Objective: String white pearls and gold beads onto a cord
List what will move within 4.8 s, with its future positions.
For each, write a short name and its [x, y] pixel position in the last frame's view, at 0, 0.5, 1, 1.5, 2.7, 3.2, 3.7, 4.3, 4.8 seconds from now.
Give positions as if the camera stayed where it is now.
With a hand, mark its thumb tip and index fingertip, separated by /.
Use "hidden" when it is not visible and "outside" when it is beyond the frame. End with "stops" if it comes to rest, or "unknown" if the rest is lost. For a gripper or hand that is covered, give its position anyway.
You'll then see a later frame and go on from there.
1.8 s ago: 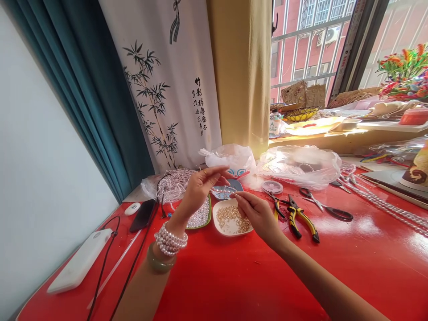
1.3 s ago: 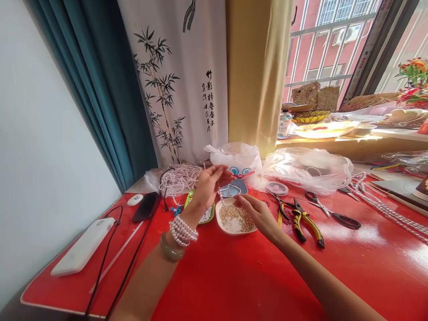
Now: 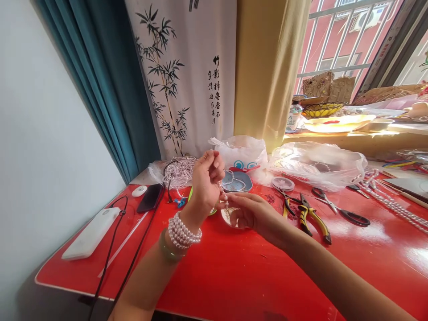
cord strung with pearls and gold beads: [223, 193] [216, 185] [216, 186] [215, 184] [216, 186] [215, 184] [225, 177] [228, 178] [231, 177]
left hand: [216, 151]/[217, 159] [200, 148]/[201, 155] [200, 150]/[200, 153] [200, 151]/[199, 154] [200, 148]/[200, 153] [202, 146]/[205, 150] [228, 157]/[232, 160] [229, 158]/[234, 160] [228, 159]/[229, 161]
right hand: [231, 195]/[224, 198] [227, 194]/[219, 197] [225, 194]/[220, 199] [223, 193]/[220, 198] [223, 195]/[217, 201] [225, 192]/[218, 199] [231, 140]/[226, 144] [232, 136]/[230, 138] [236, 163]/[232, 164]

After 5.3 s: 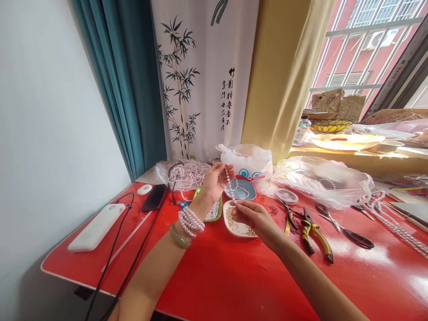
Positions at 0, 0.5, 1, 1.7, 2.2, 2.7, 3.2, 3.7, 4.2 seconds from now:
cord strung with pearls and gold beads: [229, 184] [225, 184] [232, 188] [232, 194] [233, 198] [233, 200] [232, 200] [242, 193] [247, 193]
left hand: [225, 165]/[224, 167] [222, 162]/[221, 165] [225, 163]/[223, 167] [223, 167]/[219, 170] [231, 172]/[227, 175] [230, 174]/[226, 175] [230, 174]/[227, 176] [244, 180]/[246, 181] [252, 183]/[255, 185]
right hand: [237, 204]/[232, 204] [232, 205]/[227, 208] [239, 205]/[238, 211] [246, 209]/[243, 215] [242, 210]/[234, 206] [238, 211]/[232, 209] [237, 209]/[231, 215] [253, 195]/[243, 199] [257, 169]/[255, 173]

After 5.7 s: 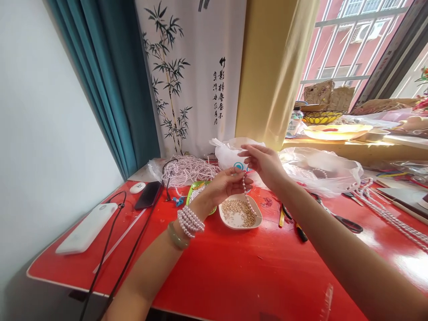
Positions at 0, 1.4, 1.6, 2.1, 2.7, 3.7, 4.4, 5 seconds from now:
cord strung with pearls and gold beads: [244, 184] [228, 179] [230, 180] [229, 181] [231, 180] [237, 182] [239, 184] [243, 187]
left hand: [245, 174]/[243, 175] [226, 160]/[224, 161] [228, 160]/[226, 162] [227, 160]/[225, 163] [227, 163]/[223, 164] [235, 169]/[231, 170] [238, 172]/[234, 173] [243, 175]/[239, 176]
right hand: [247, 148]/[242, 149] [231, 198]/[227, 198] [234, 197]/[227, 196] [233, 195]/[226, 199] [238, 194]/[234, 199] [244, 198]/[249, 207] [244, 196]/[244, 204] [246, 196]/[244, 202]

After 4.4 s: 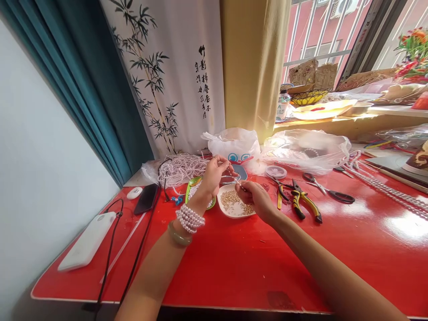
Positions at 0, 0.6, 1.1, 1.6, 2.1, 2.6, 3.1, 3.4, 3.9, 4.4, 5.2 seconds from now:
cord strung with pearls and gold beads: [233, 174] [237, 176] [241, 177] [241, 177] [241, 177] [242, 179] [243, 181] [246, 188] [255, 197] [264, 221] [263, 214]
left hand: [231, 162]/[228, 164] [236, 165]/[232, 166] [239, 167]/[235, 168] [241, 168]/[237, 170] [242, 169]/[237, 171] [244, 171]/[239, 173] [246, 172]/[240, 175] [245, 176]/[241, 176] [261, 182]/[261, 186] [254, 195]/[256, 193] [208, 197]/[210, 196]
right hand: [240, 185]/[240, 193] [242, 184]/[240, 191] [244, 183]/[242, 191] [244, 182]/[243, 192] [244, 181]/[245, 193] [244, 180]/[245, 195] [244, 179]/[247, 195] [245, 177]/[251, 192] [259, 166]/[254, 169] [273, 160]/[268, 159] [239, 178]/[236, 178]

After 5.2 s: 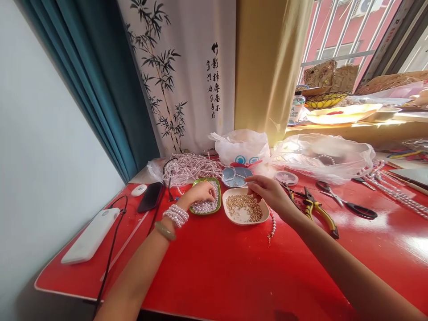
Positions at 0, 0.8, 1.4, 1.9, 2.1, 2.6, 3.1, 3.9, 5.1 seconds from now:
cord strung with pearls and gold beads: [274, 225] [274, 232] [272, 236] [272, 236] [272, 236] [272, 236] [271, 236] [270, 236] [276, 237]
left hand: [214, 200]/[215, 200] [237, 192]/[236, 188] [236, 193]/[233, 188] [236, 192]/[233, 188] [236, 193]/[233, 188] [236, 194]/[233, 189] [237, 195]/[233, 190] [241, 196]/[240, 185] [233, 207]/[235, 208]
right hand: [248, 184]/[245, 183] [247, 197]/[245, 200] [251, 204]/[251, 210] [249, 205]/[250, 210] [250, 205]/[250, 210] [249, 205]/[249, 211] [250, 206]/[250, 212] [245, 203]/[245, 209] [253, 196]/[249, 196]

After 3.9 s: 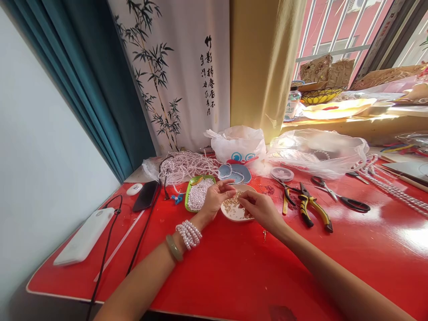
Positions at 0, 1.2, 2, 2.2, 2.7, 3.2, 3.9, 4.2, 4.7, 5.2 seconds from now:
cord strung with pearls and gold beads: [265, 232] [270, 233] [268, 236] [267, 236] [273, 212] stops
left hand: [236, 192]/[235, 181] [229, 204]/[231, 205] [233, 192]/[232, 189] [233, 192]/[232, 189] [233, 193]/[233, 190] [232, 193]/[232, 189] [233, 192]/[231, 186] [216, 188]/[215, 186] [209, 194]/[210, 193] [214, 186]/[214, 186]
right hand: [240, 199]/[240, 205] [248, 192]/[245, 193] [245, 198]/[245, 204] [241, 202]/[242, 207] [241, 203]/[240, 208] [240, 202]/[239, 207] [238, 196]/[237, 205] stops

